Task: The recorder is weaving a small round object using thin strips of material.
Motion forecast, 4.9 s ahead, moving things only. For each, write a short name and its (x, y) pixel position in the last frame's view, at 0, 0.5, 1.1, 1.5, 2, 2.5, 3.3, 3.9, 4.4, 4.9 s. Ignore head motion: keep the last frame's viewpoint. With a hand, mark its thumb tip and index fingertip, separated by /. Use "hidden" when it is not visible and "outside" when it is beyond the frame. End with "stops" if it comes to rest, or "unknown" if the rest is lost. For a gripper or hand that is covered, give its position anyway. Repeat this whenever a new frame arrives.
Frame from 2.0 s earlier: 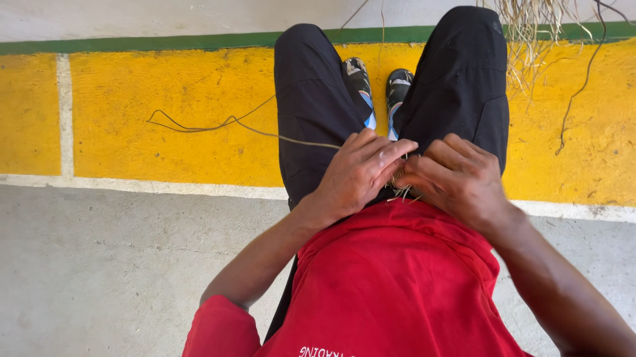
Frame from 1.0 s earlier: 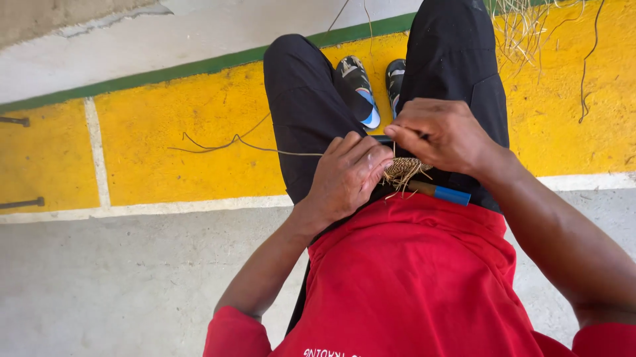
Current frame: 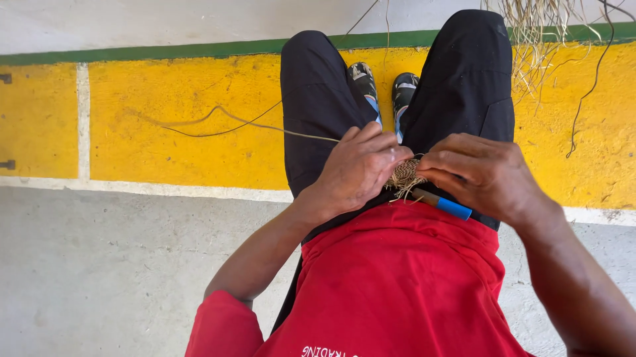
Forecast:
small round woven piece: (402, 174) (401, 175) (401, 177) (400, 177) (400, 180) (405, 182) (414, 183) (430, 177) (407, 180) (402, 171)
left hand: (397, 166)/(411, 154) (400, 163)/(415, 149) (398, 167)/(414, 150) (399, 166)/(414, 149) (397, 169)/(412, 149) (397, 186)/(395, 168) (397, 183)/(395, 174) (403, 190)/(416, 182) (396, 174)/(398, 165) (394, 164)/(393, 155)
right hand: (425, 177)/(424, 164) (416, 168)/(425, 163) (412, 167)/(420, 164) (410, 172)/(417, 162) (405, 171)/(415, 166) (419, 195)/(420, 166) (411, 173)/(399, 168) (529, 92)/(511, 102) (423, 173)/(411, 160) (412, 157)/(409, 151)

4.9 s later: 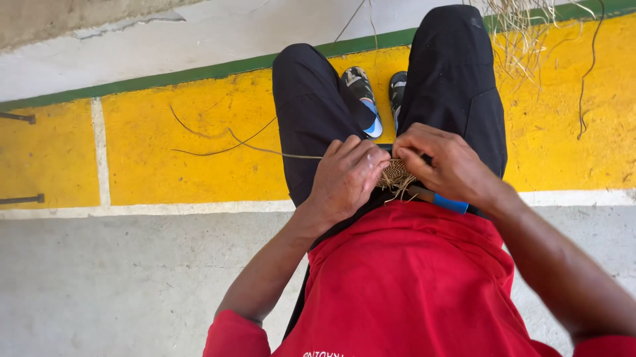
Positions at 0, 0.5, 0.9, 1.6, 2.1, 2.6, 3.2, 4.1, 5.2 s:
small round woven piece: (396, 173) (394, 174) (395, 175) (397, 167) (396, 165) (397, 166) (374, 156) (383, 143) (374, 150)
awl with blue handle: (440, 200) (440, 200) (440, 200) (440, 200) (435, 198) (419, 202) (377, 186) (367, 142) (377, 148)
left hand: (387, 166)/(385, 158) (379, 164)/(391, 152) (390, 173)/(394, 155) (385, 155)/(384, 149) (383, 154)/(380, 149) (384, 160)/(382, 158) (356, 148)/(356, 144) (367, 143)/(365, 139) (361, 141)/(359, 128)
right hand: (403, 159)/(401, 153) (405, 165)/(398, 157) (404, 167)/(399, 157) (425, 174)/(434, 159) (423, 209)/(429, 175) (414, 189)/(402, 173) (419, 161)/(409, 151) outside unknown

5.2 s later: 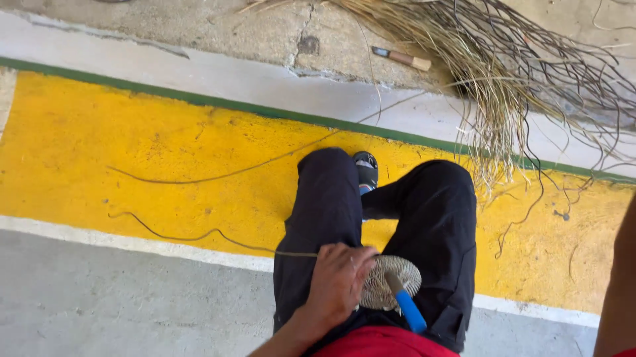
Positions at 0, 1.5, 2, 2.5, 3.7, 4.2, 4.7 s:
small round woven piece: (388, 282) (397, 311) (416, 315) (419, 314) (404, 316) (421, 332) (423, 329)
awl with blue handle: (403, 298) (405, 312) (412, 334) outside (423, 328) stops
long pale weaving strip: hidden hidden (498, 288) (483, 236) (418, 296) outside (463, 282)
left hand: (375, 267)/(374, 252) (385, 288)/(382, 280) (409, 304)/(411, 297) (415, 295)/(413, 290) (410, 296)/(407, 289) (412, 323)/(418, 312) (418, 326)/(417, 320)

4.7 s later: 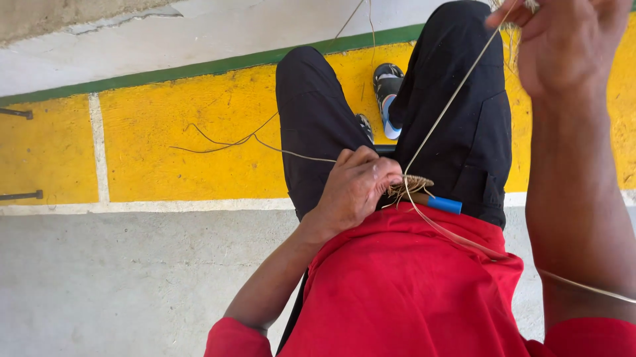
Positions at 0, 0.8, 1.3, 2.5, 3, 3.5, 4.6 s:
small round woven piece: (406, 183) (408, 179) (411, 184) (409, 182) (400, 178) (393, 185) (398, 185)
long pale weaving strip: (437, 124) (444, 242) (453, 109) hidden (369, 214) (336, 217) (425, 48)
left hand: (400, 182)/(399, 176) (394, 170)/(396, 165) (401, 179)/(403, 173) (408, 182)/(407, 172) (398, 167)/(398, 156) stops
right hand: (532, 13)/(502, 23) (394, 49)/(399, 61) (424, 6)/(429, 12) unknown

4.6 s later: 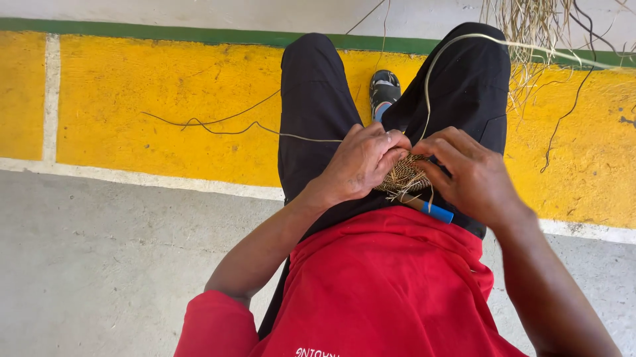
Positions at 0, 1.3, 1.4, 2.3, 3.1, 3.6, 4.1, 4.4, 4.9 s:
small round woven piece: (403, 174) (401, 178) (401, 180) (393, 185) (395, 184) (403, 184) stops
long pale weaving strip: (457, 39) (385, 71) (385, 70) (389, 131) (400, 145) (404, 125) (410, 124) (410, 121) (410, 116)
left hand: (407, 154)/(409, 148) (387, 179)/(380, 175) (389, 178)/(382, 175) (397, 205)/(395, 192) (373, 188)/(364, 184) (380, 185)/(366, 179) (393, 179)/(369, 178) (398, 177)/(369, 175) (398, 174)/(374, 173)
right hand: (415, 164)/(422, 150) (415, 189)/(417, 173) (418, 187)/(418, 176) (413, 213)/(411, 196) (420, 199)/(422, 190) (421, 195)/(419, 182) (424, 189)/(422, 180) (422, 183)/(418, 175) (417, 176)/(414, 169)

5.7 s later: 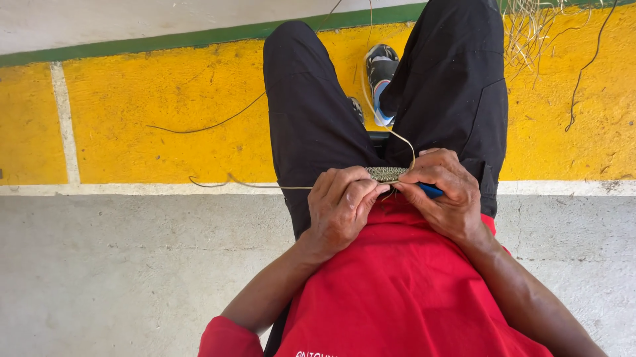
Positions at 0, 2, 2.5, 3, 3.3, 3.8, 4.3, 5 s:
small round woven piece: (387, 176) (400, 165) (401, 165) (398, 167) (395, 167) (396, 168) (394, 167) (408, 189)
long pale weaving strip: (393, 133) (475, 92) (460, 50) (437, 78) (384, 43) (403, 63) (428, 93) (406, 84)
left hand: (389, 188)/(374, 184) (412, 150)/(402, 141) (411, 157)/(406, 138) (409, 157)/(409, 138) (408, 158)/(408, 141) (400, 159)/(414, 136) (392, 152)/(412, 135) (390, 190)/(395, 185)
right hand: (396, 187)/(404, 176) outside (433, 154)/(445, 152) (412, 155)/(420, 149) (409, 154)/(417, 149) (406, 151)/(417, 147) (405, 156)/(412, 149) (410, 180)/(400, 172)

